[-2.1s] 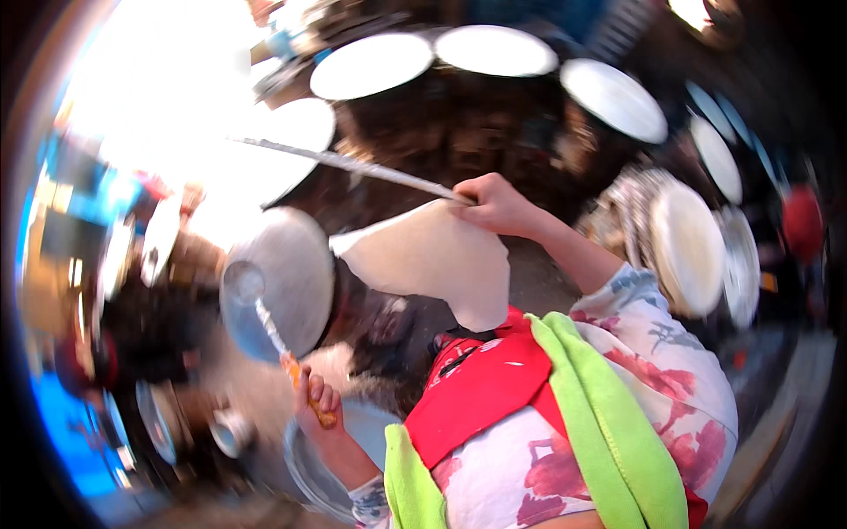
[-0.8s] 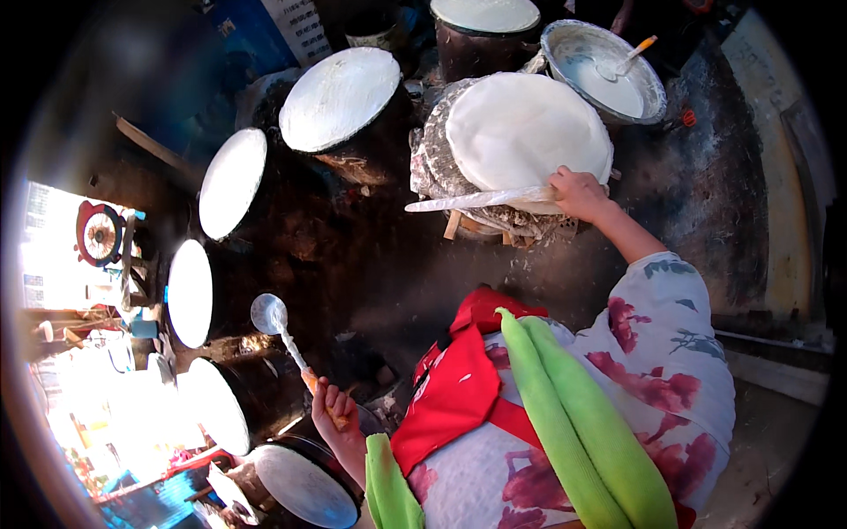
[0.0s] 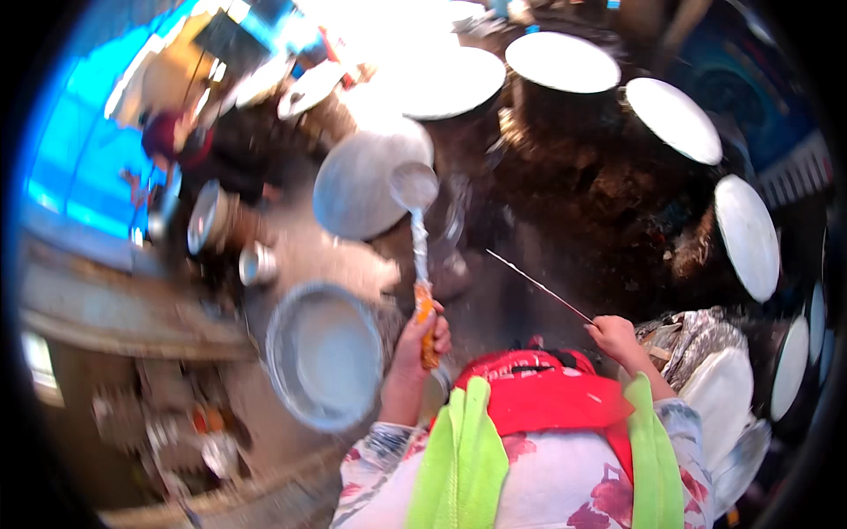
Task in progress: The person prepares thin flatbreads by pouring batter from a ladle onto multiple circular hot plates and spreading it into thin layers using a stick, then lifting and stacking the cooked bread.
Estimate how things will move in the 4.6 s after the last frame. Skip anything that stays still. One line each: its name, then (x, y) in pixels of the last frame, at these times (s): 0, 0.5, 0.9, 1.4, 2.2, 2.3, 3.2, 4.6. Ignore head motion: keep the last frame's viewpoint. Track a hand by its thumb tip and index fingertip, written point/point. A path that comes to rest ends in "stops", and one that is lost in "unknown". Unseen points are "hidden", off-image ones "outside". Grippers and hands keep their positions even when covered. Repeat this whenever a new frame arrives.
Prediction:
metal ladle with orange handle: (420, 251) (359, 353) (383, 380) (286, 389) (317, 348) (313, 317) (405, 140) (348, 198)
long flat spreading stick: (543, 288) (517, 327) (493, 343) (458, 309) (486, 277) (491, 258) (440, 135) (389, 149)
left hand: (429, 312)/(438, 308) (373, 377)/(369, 383) (391, 402)/(399, 410) (305, 439)/(319, 445) (330, 373)/(343, 373) (322, 347)/(334, 348) (427, 164)/(426, 170) (374, 229)/(360, 233)
right hand: (589, 326)/(598, 330) (564, 341)/(577, 342) (540, 353)/(553, 355) (505, 320)/(519, 325) (506, 296)/(510, 300) (498, 271)/(501, 280) (469, 162)/(467, 160) (438, 164)/(437, 162)

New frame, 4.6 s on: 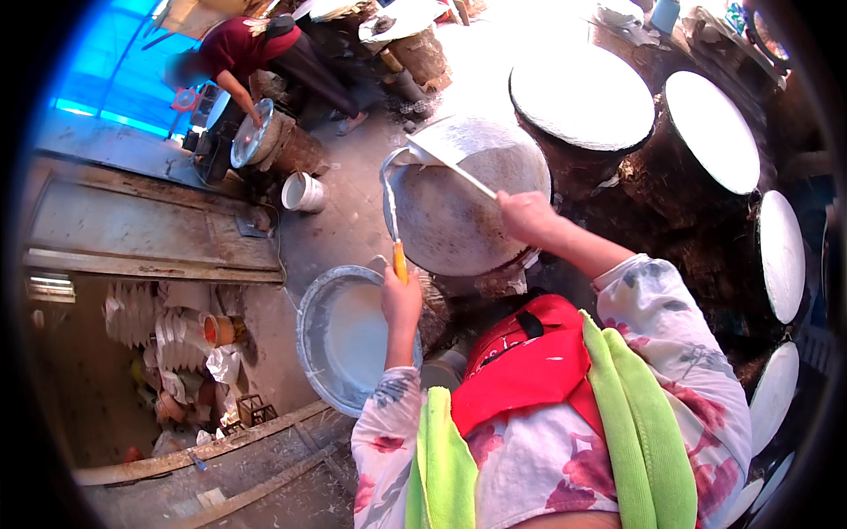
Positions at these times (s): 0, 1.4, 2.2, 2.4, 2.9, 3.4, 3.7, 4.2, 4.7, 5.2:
metal ladle with orange handle: (393, 222) (374, 290) (381, 304) (387, 315) (402, 326) (423, 331) (451, 319) (353, 349) (356, 353) (383, 337)
long flat spreading stick: (457, 171) (436, 190) (432, 203) (447, 186) (486, 197) (501, 236) (549, 226) (461, 278) (502, 267) (506, 284)
left hand: (415, 271)/(399, 268) (405, 335)/(400, 336) (413, 346)/(411, 348) (419, 358)/(418, 361) (433, 374)/(428, 374) (446, 386)/(431, 382) (455, 380)/(438, 365) (382, 392)/(390, 390) (380, 393)/(390, 393) (402, 379)/(414, 381)
right hand: (512, 211)/(512, 204) (504, 205)/(502, 198) (505, 198)/(501, 196) (519, 188)/(514, 184) (559, 198)/(548, 194) (576, 243)/(572, 236) (601, 291)/(597, 285) (493, 327)/(494, 326) (524, 322)/(524, 324) (538, 330)/(540, 328)

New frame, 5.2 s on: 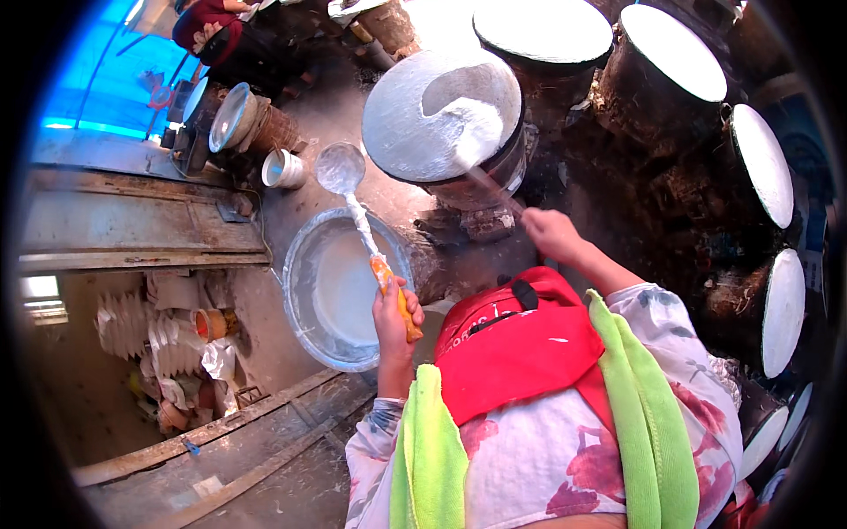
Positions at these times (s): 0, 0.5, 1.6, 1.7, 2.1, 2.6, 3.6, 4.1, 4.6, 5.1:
metal ladle with orange handle: (365, 234) (384, 217) (405, 194) (402, 197) (407, 188) (409, 188) (399, 179) (393, 176) (343, 198) (308, 265)
long flat spreading stick: (487, 181) (516, 142) (466, 53) (448, 80) (479, 89) (482, 79) (454, 128) (425, 144) (394, 103) (496, 91)
left hand: (389, 280)/(402, 284) (411, 261)/(424, 266) (442, 240)/(454, 244) (438, 241)/(452, 246) (432, 234)/(448, 236) (431, 241)/(445, 246) (418, 222)/(423, 228) (412, 213)/(416, 220) (343, 245)/(361, 239) (316, 302)/(329, 299)
right hand: (527, 223)/(530, 225) (563, 183)/(563, 187) (517, 75)/(518, 76) (510, 89)/(512, 92) (537, 132)/(537, 131) (537, 104)/(537, 105) (505, 188)/(506, 184) (466, 193)/(472, 196) (460, 160)/(465, 158) (524, 160)/(526, 162)

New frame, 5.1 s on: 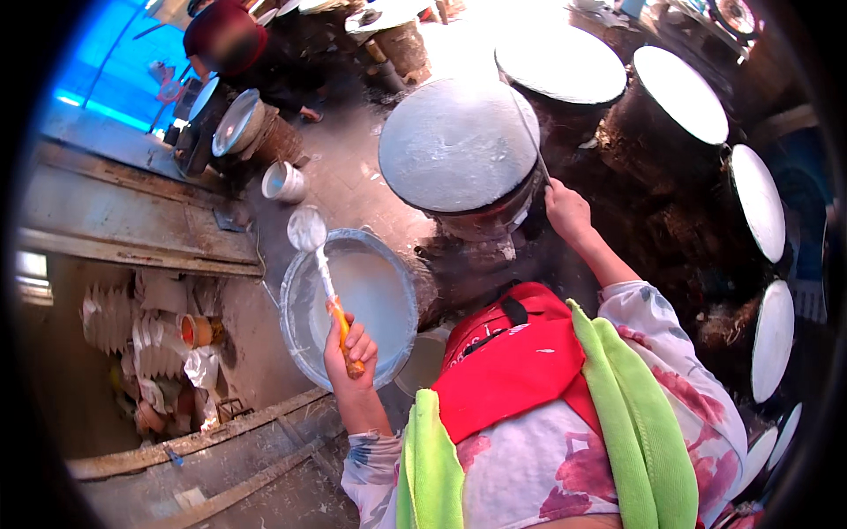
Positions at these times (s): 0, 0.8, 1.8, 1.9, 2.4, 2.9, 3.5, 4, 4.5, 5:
metal ladle with orange handle: (327, 280) (535, 213) (690, 228) (691, 226) (692, 233) (700, 264) (704, 302) (700, 286) (438, 342) (379, 312)
long flat spreading stick: (525, 126) (533, 281) (788, 260) (790, 257) hidden (760, 454) outside (768, 410) (603, 298) (581, 311)
thin round flatbread: (772, 340) (772, 340) (762, 354) (762, 353) (762, 375) (716, 493) (663, 483) (765, 447) stops
left hand: (332, 319)/(347, 317) (487, 250)/(513, 265) (676, 251)/(681, 265) (677, 250)/(682, 263) (672, 248)/(676, 261) (676, 266)/(673, 279) (683, 296)/(679, 308) (674, 308)/(672, 317) (451, 385)/(464, 384) (382, 339)/(370, 339)
right hand: (545, 195)/(546, 197) (566, 334)/(568, 329) (780, 288)/(779, 293) (782, 290)/(780, 293) (815, 353)/(810, 356) outside (623, 523)/(618, 521) (729, 437)/(718, 441) (636, 340)/(644, 344) (610, 356)/(617, 360)

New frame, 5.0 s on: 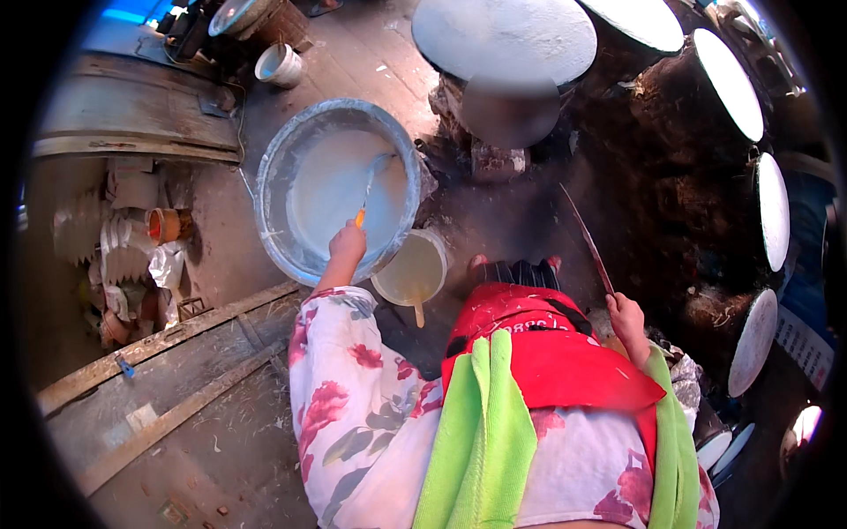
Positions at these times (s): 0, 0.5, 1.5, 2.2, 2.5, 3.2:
metal ladle with orange handle: (367, 198) (384, 245) (292, 218) (497, 49) (756, 178) (758, 382)
long flat spreading stick: (589, 242) (532, 231) (547, 216) (643, 220) (727, 268) (725, 396)
left hand: (364, 229)/(351, 228) (374, 283)/(385, 294) (300, 243)/(315, 248) (492, 110)/(488, 129) (732, 175)/(737, 201) (750, 373)/(746, 369)
right hand: (610, 297)/(614, 304) (566, 284)/(572, 290) (575, 273)/(579, 278) (629, 283)/(619, 288) (693, 304)/(688, 298) (711, 385)/(707, 384)

